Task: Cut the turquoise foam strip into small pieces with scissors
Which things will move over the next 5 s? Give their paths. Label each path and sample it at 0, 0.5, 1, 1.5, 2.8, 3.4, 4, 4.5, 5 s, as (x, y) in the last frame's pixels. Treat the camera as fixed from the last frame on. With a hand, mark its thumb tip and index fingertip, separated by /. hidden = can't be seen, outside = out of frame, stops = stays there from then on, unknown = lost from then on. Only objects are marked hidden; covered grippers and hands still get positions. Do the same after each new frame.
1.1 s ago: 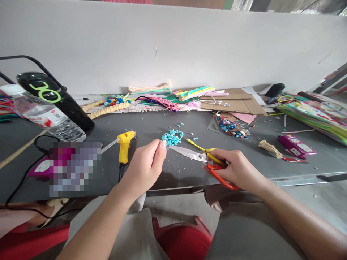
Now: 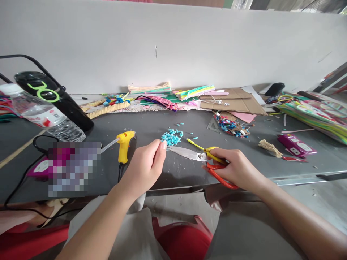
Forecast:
scissors with red and yellow handles: (201, 157) (201, 157) (201, 157) (205, 151) (204, 157) (204, 153) (189, 151) (181, 146) (182, 146)
turquoise foam strip: (168, 149) (168, 149) (167, 149) (161, 146) (159, 146) (163, 140) (159, 129) (155, 129) (158, 128)
left hand: (165, 146)/(156, 161) (165, 146)/(156, 161) (164, 145)/(155, 160) (159, 144)/(150, 157) (155, 147)/(154, 149) (163, 141)/(161, 141) (161, 132)/(160, 135) (158, 132)/(158, 134) (158, 132)/(156, 133)
right hand: (212, 168)/(221, 165) (210, 167)/(221, 166) (211, 167)/(221, 166) (206, 164)/(222, 163) (215, 165)/(226, 166) (208, 166)/(221, 163) (189, 168)/(200, 165) (178, 161)/(193, 159) (183, 155)/(199, 158)

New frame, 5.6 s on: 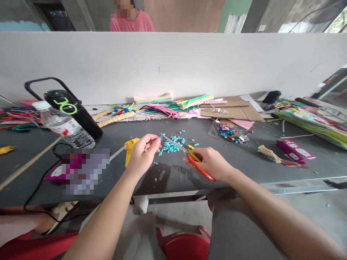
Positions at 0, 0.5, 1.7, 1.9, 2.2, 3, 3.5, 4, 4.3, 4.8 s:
scissors with red and yellow handles: (185, 151) (185, 151) (185, 153) (187, 156) (187, 160) (204, 213) (203, 201) (216, 144) (210, 135) (199, 136)
turquoise foam strip: (162, 136) (160, 133) hidden hidden hidden hidden hidden (173, 160) (189, 162) (183, 154)
left hand: (162, 139)/(160, 141) (159, 138)/(159, 140) (153, 138)/(157, 137) (161, 142)/(163, 146) (165, 150)/(163, 155) (172, 209)/(168, 217) (169, 190)/(165, 198) (172, 158)/(171, 165) (187, 160)/(185, 166) (184, 152)/(182, 160)
right hand: (186, 160)/(201, 163) (183, 164)/(199, 164) (187, 164)/(203, 163) (194, 165)/(206, 164) (195, 167)/(207, 166) (220, 212)/(226, 211) (221, 204)/(226, 204) (205, 163)/(212, 166) (195, 157)/(202, 157) (183, 157)/(193, 157)

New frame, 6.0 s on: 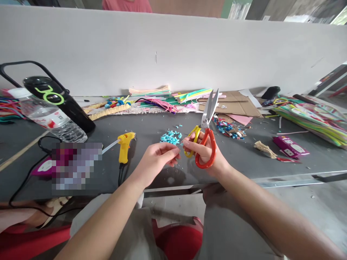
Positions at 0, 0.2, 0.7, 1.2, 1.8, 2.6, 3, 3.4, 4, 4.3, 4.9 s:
scissors with red and yellow handles: (205, 124) (204, 124) (201, 126) (198, 137) (195, 150) (197, 153) (197, 154) (206, 147) (200, 154) stops
turquoise foam strip: (179, 147) (179, 146) (178, 147) (165, 138) (162, 136) (165, 143) (166, 144) (165, 143) (168, 146) stops
left hand: (180, 150)/(179, 154) (179, 152)/(178, 151) (177, 153)/(177, 152) (163, 143)/(164, 144) (159, 141)/(161, 142) (161, 147)/(163, 149) (161, 147)/(163, 149) (161, 147)/(163, 150) (163, 148)/(164, 152) stops
right hand: (186, 142)/(192, 140) (184, 144)/(191, 140) (180, 147)/(189, 142) (191, 148)/(202, 152) (193, 166)/(210, 162) (199, 167)/(209, 164) (199, 166)/(214, 165) (207, 161)/(222, 157) (208, 165)/(217, 164) (209, 165)/(218, 163) (209, 166)/(220, 164)

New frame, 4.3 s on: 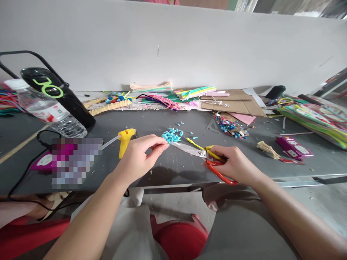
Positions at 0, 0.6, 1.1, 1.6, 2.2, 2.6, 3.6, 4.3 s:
left hand: (164, 146)/(166, 150) (165, 147)/(166, 151) (164, 147)/(166, 151) (164, 147)/(166, 151) (162, 147)/(164, 153) (163, 147)/(164, 153) (163, 148)/(165, 153) (162, 146)/(161, 155)

